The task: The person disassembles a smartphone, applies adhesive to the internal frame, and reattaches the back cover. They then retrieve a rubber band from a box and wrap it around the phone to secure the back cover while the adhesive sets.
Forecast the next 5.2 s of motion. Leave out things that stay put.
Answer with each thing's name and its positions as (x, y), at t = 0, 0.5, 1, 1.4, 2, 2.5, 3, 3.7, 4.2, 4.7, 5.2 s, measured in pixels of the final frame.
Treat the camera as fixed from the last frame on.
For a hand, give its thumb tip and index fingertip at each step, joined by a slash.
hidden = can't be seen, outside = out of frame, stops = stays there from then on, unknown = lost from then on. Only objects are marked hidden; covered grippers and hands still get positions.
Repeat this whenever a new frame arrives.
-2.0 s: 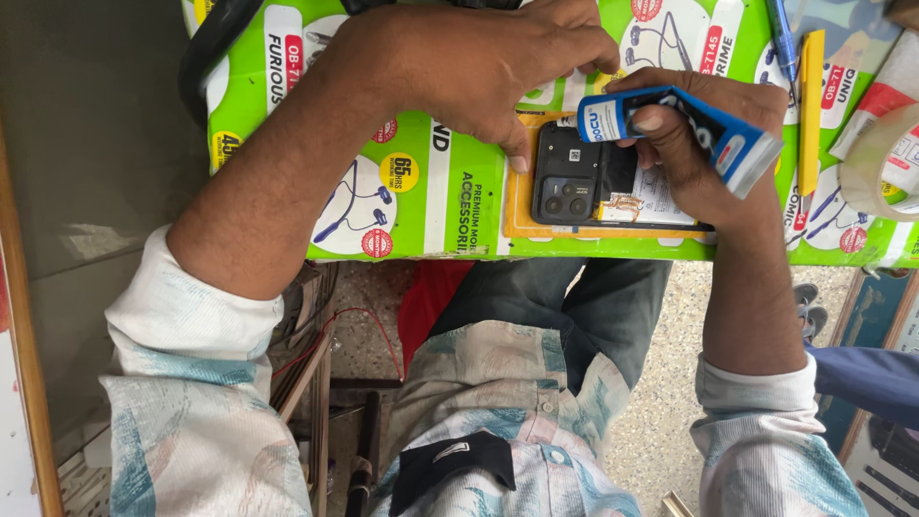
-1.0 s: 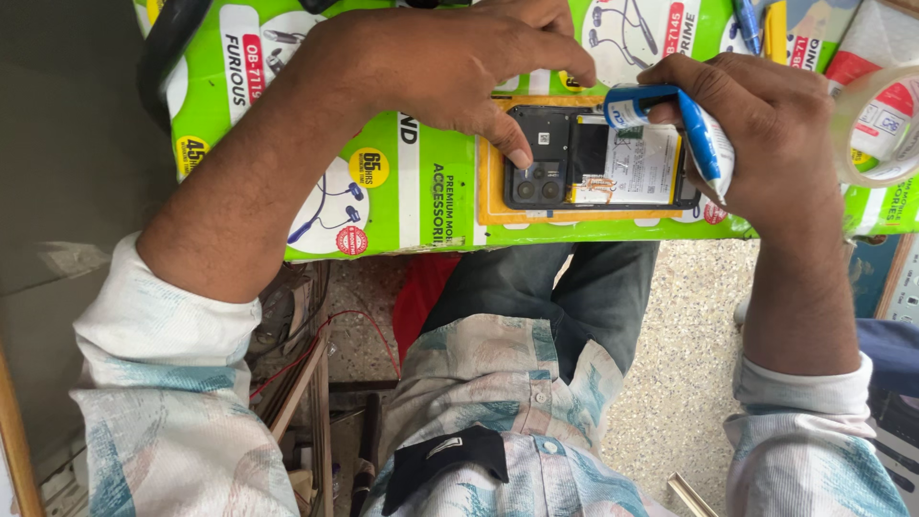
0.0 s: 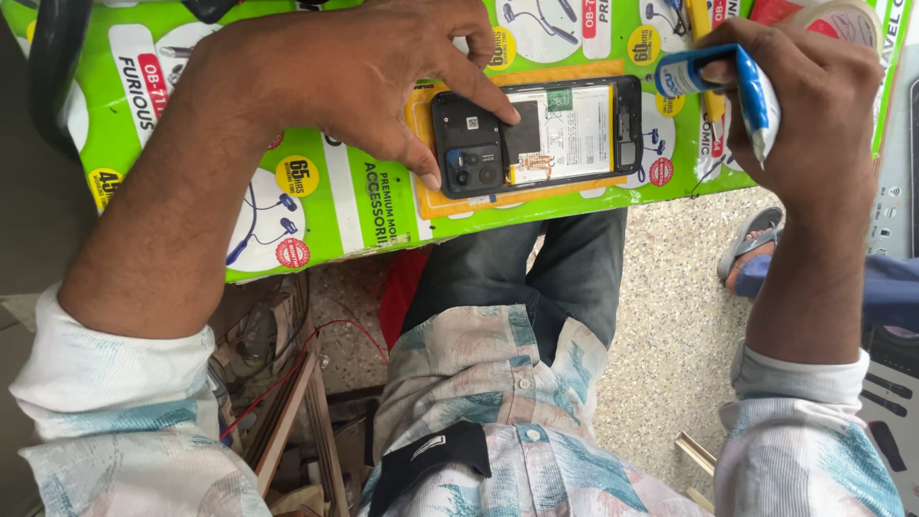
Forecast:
blue and white T-7000 glue tube: (732, 75) (730, 129) (730, 182) (757, 190) (576, 99) (561, 101) (551, 168) (618, 176) (668, 153) (719, 143) (763, 89)
left hand: (429, 185)/(509, 114) (430, 184)/(507, 116) (427, 185)/(491, 107) (424, 186)/(499, 108) (462, 141)/(488, 46) (481, 143)/(501, 44) (472, 149)/(536, 101) (506, 124)/(525, 99) (486, 130)/(513, 101) (459, 128)/(494, 98) (462, 132)/(505, 92)
right hand: (720, 64)/(720, 36) (715, 120)/(721, 97) (713, 162)/(718, 140) (730, 165)/(721, 154) (554, 80)/(546, 73) (551, 83)/(542, 72) (557, 160)/(534, 135) (617, 158)/(592, 138) (690, 162)/(651, 110) (722, 151)/(704, 110) (745, 121)/(751, 86)

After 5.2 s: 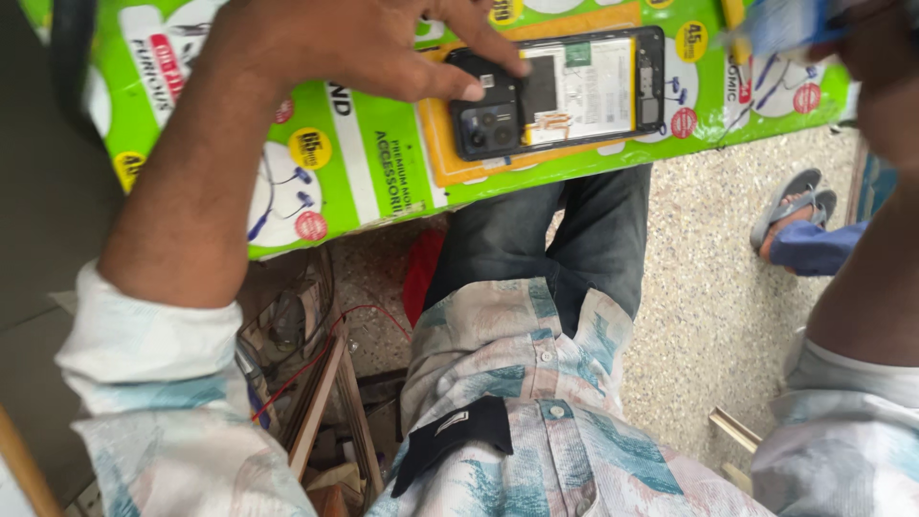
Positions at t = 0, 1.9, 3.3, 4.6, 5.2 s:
blue and white T-7000 glue tube: (790, 24) outside stops
glossy dark blue phone back cover: hidden (720, 57) (607, 86) (582, 92) (572, 94)
left hand: (472, 100)/(514, 54) (576, 33)/(525, 24) (495, 181)/outside (504, 165)/(521, 31) (502, 165)/outside
right hand: (771, 65)/(777, 27) outside (664, 153)/(627, 85) (629, 160)/(591, 102) (614, 146)/(594, 69)

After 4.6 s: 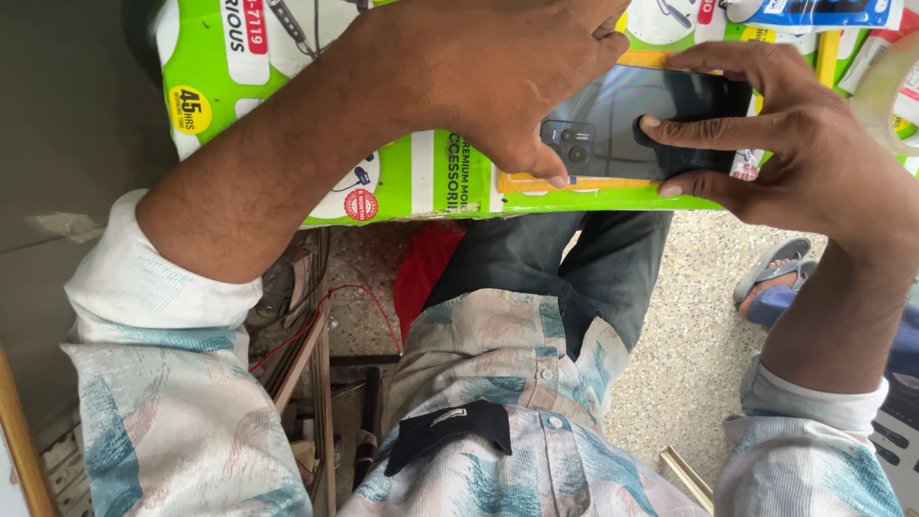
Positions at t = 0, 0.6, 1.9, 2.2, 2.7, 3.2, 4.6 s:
black smartphone: (639, 125) (638, 125) (674, 36) (581, 42) (588, 42) (585, 26) (572, 25)
glossy dark blue phone back cover: (643, 125) (635, 125) (659, 44) (570, 48) (575, 46) (575, 30) (564, 29)
brown taped cardboard box: hidden hidden outside outside outside outside (855, 111)
left hand: (546, 179)/(597, 50) (547, 180)/(645, 21) (615, 79)/outside (600, 78)/outside (583, 96)/(677, 18) (593, 65)/outside (595, 38)/(630, 19)
right hand: (672, 202)/(653, 137) (660, 185)/(661, 106) (651, 143)/(686, 118) (565, 134)/(605, 69) unknown

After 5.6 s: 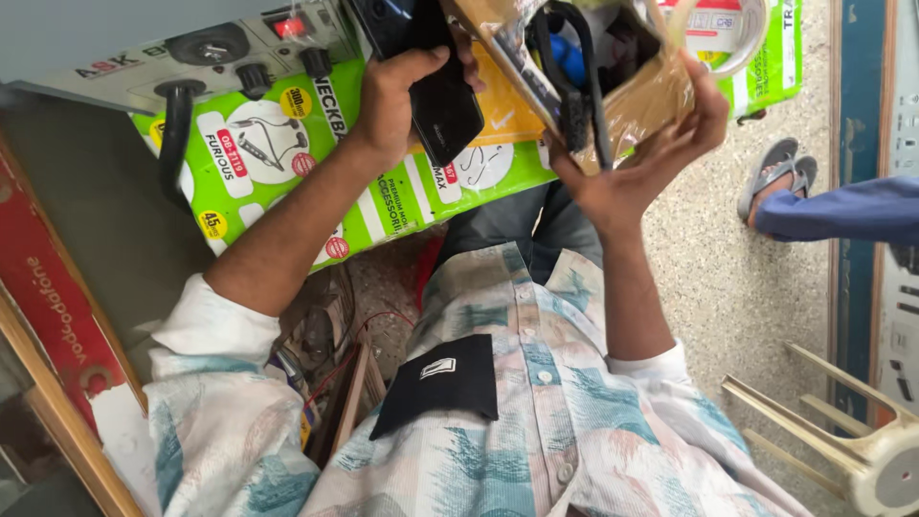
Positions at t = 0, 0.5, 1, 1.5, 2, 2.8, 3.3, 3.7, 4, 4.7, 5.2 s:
black smartphone: (427, 75) (426, 78) (431, 80) (434, 88) (445, 91) (436, 91) (431, 91) (437, 92) (438, 98) (450, 89) (457, 98)
glossy dark blue phone back cover: (427, 75) (426, 78) (431, 80) (434, 88) (445, 91) hidden hidden hidden hidden hidden hidden
brown taped cardboard box: (582, 75) (581, 84) (628, 132) (617, 168) (552, 205) (512, 224) (502, 238) (502, 240) (496, 244) stops
left hand: (442, 53)/(463, 41) (443, 49)/(466, 42) (452, 66)/(477, 36) (449, 62)/(468, 66) (470, 65)/(485, 68) unknown
right hand: (554, 135)/(714, 89) (553, 147)/(691, 115) (674, 149)/(784, 60) (659, 94)/(712, 28) (612, 128)/(605, 115) (547, 156)/(540, 113) (521, 185)/(528, 193) (509, 241)/(498, 213) (492, 229)/(492, 226) (478, 229)/(496, 221) (491, 242)/(499, 209)

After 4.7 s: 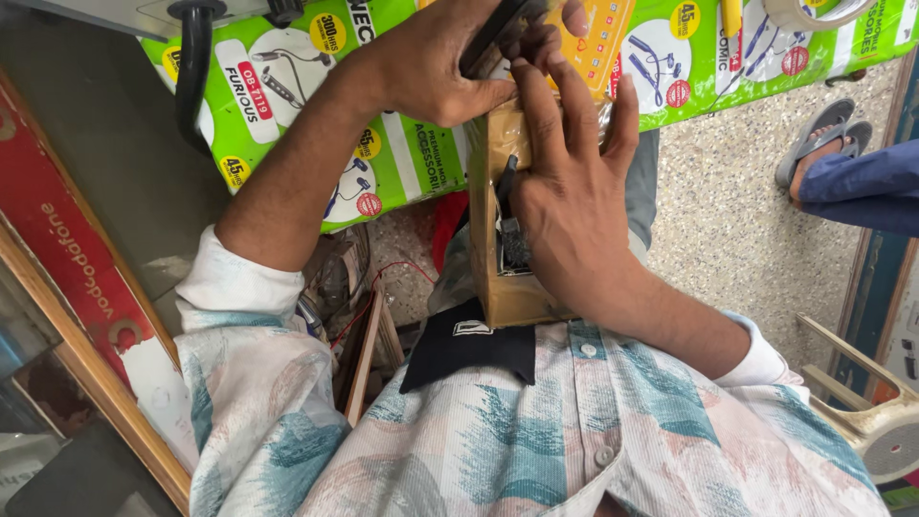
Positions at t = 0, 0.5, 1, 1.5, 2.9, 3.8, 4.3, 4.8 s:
black smartphone: (500, 24) (507, 35) (506, 37) (512, 28) (491, 50) (507, 47) (546, 48) (557, 50)
brown taped cardboard box: (534, 204) (535, 211) (536, 211) (535, 206) (537, 210) (536, 207) (549, 214) (554, 210)
left hand: (512, 81)/(552, 7) (522, 98)/(564, 40) (517, 97)/(558, 36) (507, 91)/(547, 8) (524, 108)/(558, 53) (523, 113)/(556, 55) (539, 122)/(574, 56) (547, 122)/(578, 57)
right hand: (515, 189)/(535, 181) (529, 205)/(540, 168) (519, 195)/(527, 150) (517, 183)/(521, 120) (525, 238)/(533, 201) (512, 248)/(512, 222) (515, 248)/(514, 224) (524, 234)/(525, 224)

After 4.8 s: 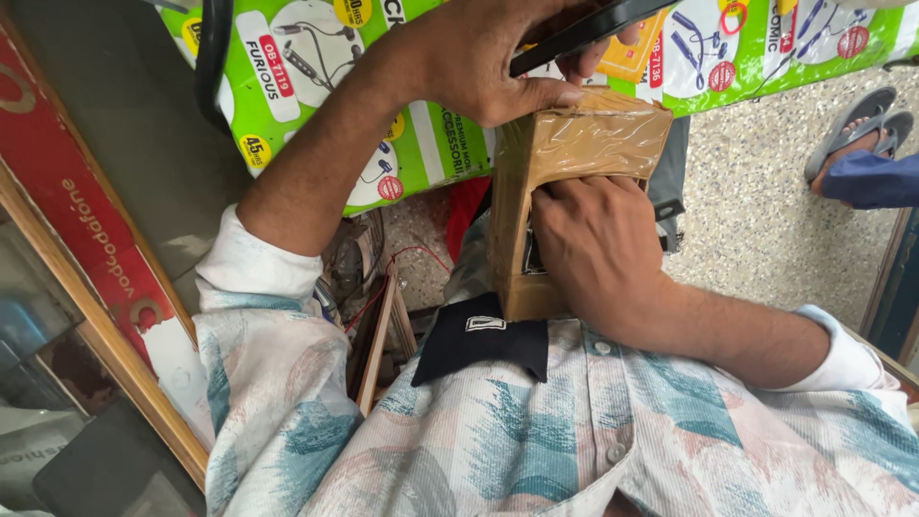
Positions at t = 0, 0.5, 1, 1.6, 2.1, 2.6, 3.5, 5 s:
black smartphone: (589, 29) (601, 40) (609, 43) (607, 44) (601, 49) (609, 34) (575, 18) (596, 12)
brown taped cardboard box: (577, 198) (563, 200) (570, 201) (569, 201) (564, 201) (571, 198) (555, 200) (566, 195)
left hand: (574, 105)/(612, 36) (548, 100)/(608, 35) (568, 98)/(616, 43) (570, 104)/(617, 43) (566, 105)/(620, 41) (572, 96)/(611, 36) (545, 91)/(599, 30) (558, 84)/(595, 40)
right hand: (545, 222)/(546, 211) (533, 213)/(542, 211) (542, 216)/(542, 212) (543, 224)/(545, 222) (537, 220)/(542, 215) (581, 287)/(561, 238) (531, 226)/(537, 221) (559, 261)/(548, 228)

